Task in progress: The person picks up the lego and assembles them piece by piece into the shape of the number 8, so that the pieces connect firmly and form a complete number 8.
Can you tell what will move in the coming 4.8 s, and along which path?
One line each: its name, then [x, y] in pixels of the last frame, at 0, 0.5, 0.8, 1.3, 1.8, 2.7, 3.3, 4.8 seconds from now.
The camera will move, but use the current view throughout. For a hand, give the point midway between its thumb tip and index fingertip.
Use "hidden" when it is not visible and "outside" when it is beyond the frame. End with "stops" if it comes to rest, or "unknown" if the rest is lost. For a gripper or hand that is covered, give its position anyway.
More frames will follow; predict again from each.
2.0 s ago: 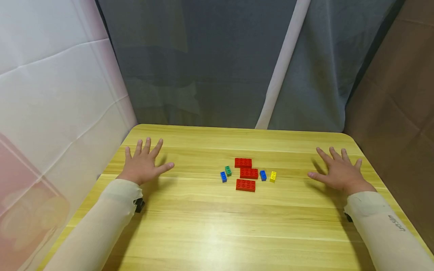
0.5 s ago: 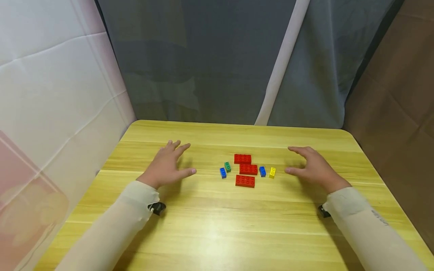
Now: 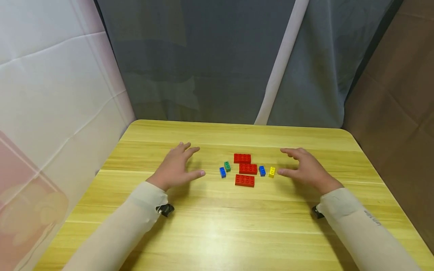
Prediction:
left hand: [193, 159] [198, 161] [201, 163] [205, 164] [210, 165] [213, 168] stops
right hand: [270, 161] [260, 164] [255, 166] [247, 172] [243, 178] [242, 181] stops

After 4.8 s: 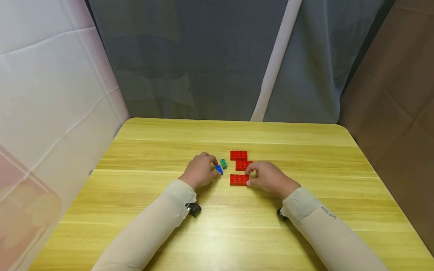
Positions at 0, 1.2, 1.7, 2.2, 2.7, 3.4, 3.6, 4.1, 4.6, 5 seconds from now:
small blue lego brick: [220, 170] [227, 171] [230, 174] stops
left hand: [209, 169] [216, 170] [220, 174] [222, 175] stops
right hand: [237, 180] [237, 180] [237, 180] [237, 179] [237, 179] [237, 179] [237, 179] [237, 179] [239, 174] [245, 167]

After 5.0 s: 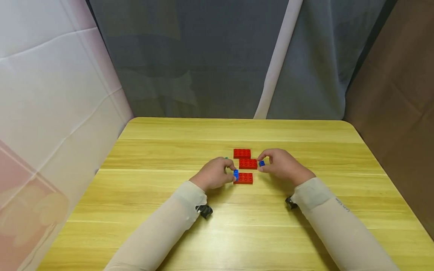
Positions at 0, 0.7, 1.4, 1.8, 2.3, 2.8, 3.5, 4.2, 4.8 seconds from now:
small blue lego brick: [262, 164] [262, 165] [262, 166] [262, 165] [260, 165] [255, 169] [252, 173] stops
right hand: [249, 165] [252, 165] [252, 166] [252, 167] [250, 166] [245, 170] [243, 173] stops

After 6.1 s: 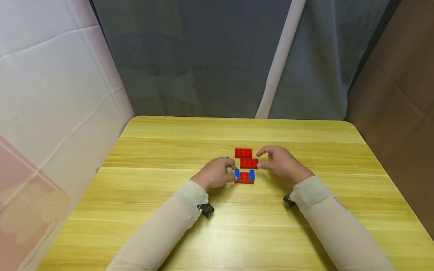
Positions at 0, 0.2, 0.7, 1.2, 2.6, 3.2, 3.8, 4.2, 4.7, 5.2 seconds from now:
right hand: [247, 161] [247, 161] [246, 163] [245, 164] [247, 163] [248, 161] [248, 161] [246, 163] [243, 168] [243, 169]

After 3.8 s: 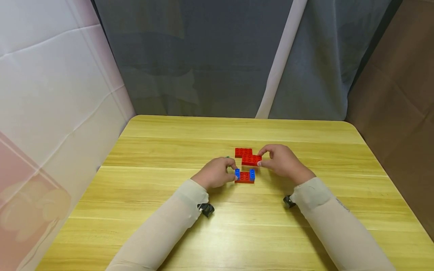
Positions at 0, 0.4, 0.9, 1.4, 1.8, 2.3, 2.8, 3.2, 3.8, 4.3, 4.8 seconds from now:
red lego plate: [252, 160] [249, 163] [247, 168] [246, 169] stops
right hand: [249, 160] [246, 163] [244, 167] stops

